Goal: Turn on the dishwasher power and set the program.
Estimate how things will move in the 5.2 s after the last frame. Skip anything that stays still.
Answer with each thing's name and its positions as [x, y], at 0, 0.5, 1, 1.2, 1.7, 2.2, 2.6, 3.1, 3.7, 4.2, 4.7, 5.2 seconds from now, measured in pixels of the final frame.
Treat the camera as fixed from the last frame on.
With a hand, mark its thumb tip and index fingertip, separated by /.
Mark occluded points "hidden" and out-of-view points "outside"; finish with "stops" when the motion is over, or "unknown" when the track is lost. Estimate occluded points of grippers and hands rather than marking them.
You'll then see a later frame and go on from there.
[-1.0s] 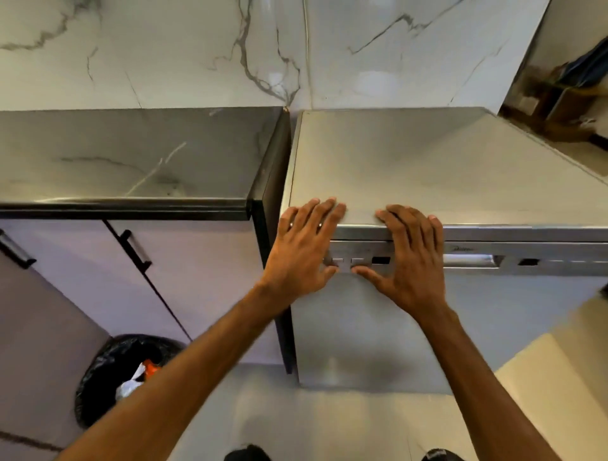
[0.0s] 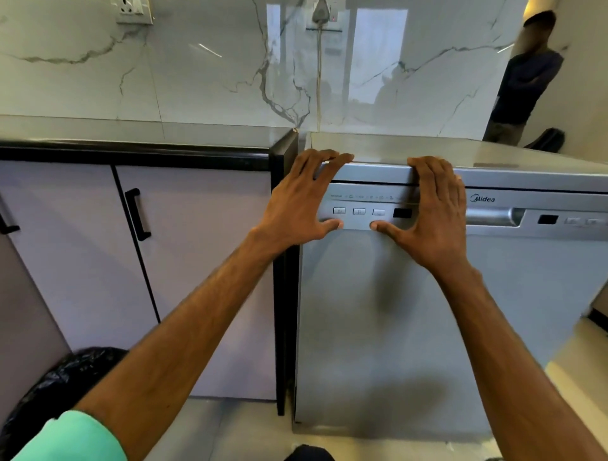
left hand: [346, 220]/[344, 154] [344, 209]/[342, 156] [342, 211]/[344, 160] [342, 211]/[346, 160] [343, 212]/[344, 157] [346, 221]/[341, 156] [351, 223]/[342, 159] [350, 221]/[340, 160] [349, 223]/[340, 160] [349, 222]/[341, 160] [348, 222]/[343, 159] [369, 226]/[355, 157]
right hand: [375, 219]/[420, 160] [377, 221]/[428, 166] [377, 219]/[429, 165] [377, 220]/[429, 165] [377, 220]/[429, 166] [401, 224]/[443, 171] [413, 226]/[446, 172] [411, 226]/[445, 172] [411, 228]/[444, 172] [411, 228]/[444, 173] stops

